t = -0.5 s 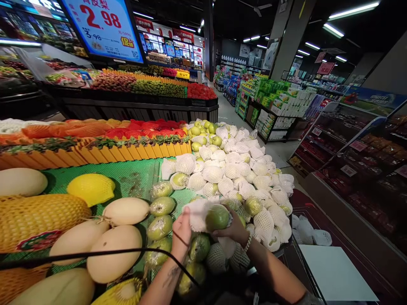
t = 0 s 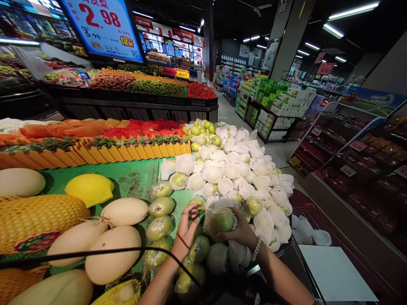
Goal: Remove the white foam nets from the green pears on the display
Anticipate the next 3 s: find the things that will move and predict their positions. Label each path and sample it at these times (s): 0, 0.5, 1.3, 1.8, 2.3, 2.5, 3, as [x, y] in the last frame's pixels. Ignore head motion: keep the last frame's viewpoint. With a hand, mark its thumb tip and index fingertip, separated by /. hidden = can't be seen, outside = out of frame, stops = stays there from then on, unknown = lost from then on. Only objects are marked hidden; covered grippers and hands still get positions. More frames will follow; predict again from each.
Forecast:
green pear in clear wrap: [223, 221] [196, 213] [184, 195] stops
white foam net: [218, 208] [227, 213] [239, 216] [244, 217] [247, 215] [248, 215] [253, 217]
green pear in clear wrap: [197, 205] [197, 205] [197, 205] [199, 206] [195, 201] [196, 207] [186, 213]
left hand: [201, 218]/[203, 207] [205, 217]/[195, 203] [185, 201]/[183, 188] [193, 220]/[201, 201] [199, 211]/[199, 194] [186, 217]/[198, 200] [181, 218]/[194, 209]
right hand: [216, 237]/[221, 212] [219, 226]/[225, 217] [233, 224]/[238, 220] [239, 224]/[243, 222] [242, 221]/[246, 220] [242, 220]/[246, 220] [247, 222]/[250, 221]

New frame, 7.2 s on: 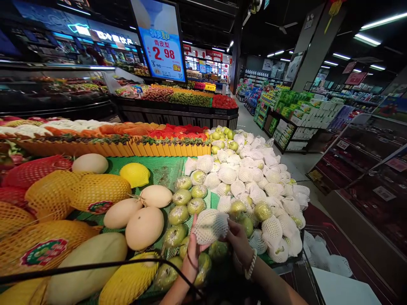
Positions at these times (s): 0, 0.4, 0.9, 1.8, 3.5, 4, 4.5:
green pear in clear wrap: [211, 227] [214, 232] [216, 230] [213, 195] [217, 201] stops
white foam net: [211, 227] [219, 231] [227, 228] [282, 231] hidden hidden hidden
green pear in clear wrap: [247, 246] [247, 246] [247, 246] [247, 246] [238, 253] [233, 250] [233, 247]
white foam net: [247, 246] [247, 246] [247, 246] [247, 246] [238, 253] [232, 249] [220, 244]
left hand: [189, 228]/[202, 215] [210, 242]/[212, 221] [209, 227]/[211, 216] [216, 203]/[215, 190] [241, 250]/[234, 250] [248, 255]/[233, 246] [235, 250]/[234, 245]
right hand: [220, 228]/[218, 225] [228, 224]/[217, 221] [233, 221]/[227, 220] [295, 231]/[293, 227] unknown

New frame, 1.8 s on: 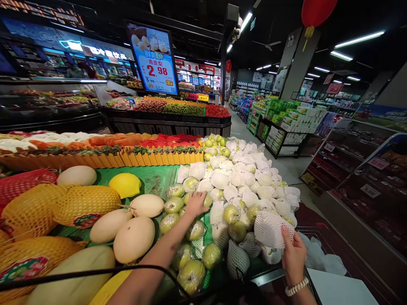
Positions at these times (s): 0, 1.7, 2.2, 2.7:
green pear in clear wrap: [238, 260] [233, 260] [227, 257] [227, 252]
white foam net: [238, 260] [233, 260] [227, 256] [214, 250]
left hand: [208, 209]/[208, 195] [235, 254]/[228, 255] [241, 258]/[226, 251] [228, 252]/[227, 249]

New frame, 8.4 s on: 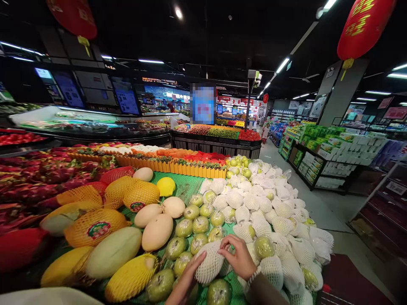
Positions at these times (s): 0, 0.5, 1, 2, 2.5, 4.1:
green pear in clear wrap: [209, 262] [228, 255] [225, 251] [217, 247] [215, 249] [185, 250]
white foam net: [209, 262] [228, 255] [226, 251] [226, 248] [225, 251] [219, 251]
right hand: [218, 248]/[220, 248] [233, 249]/[236, 243] [234, 246]/[237, 246] [237, 233]/[231, 239] [232, 244]/[222, 244] [219, 262]/[223, 245]

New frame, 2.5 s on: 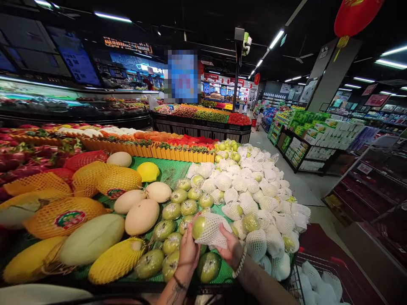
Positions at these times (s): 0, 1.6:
green pear in clear wrap: [203, 229] [173, 232]
left hand: [192, 219]/[200, 213] [159, 234]/[167, 232]
right hand: [220, 223]/[210, 224] [208, 240]/[212, 225]

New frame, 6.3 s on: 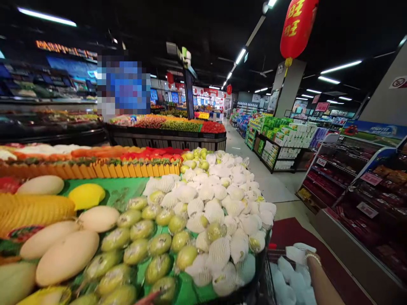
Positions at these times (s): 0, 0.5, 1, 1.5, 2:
green pear in clear wrap: [186, 257] [186, 257] [180, 259] stops

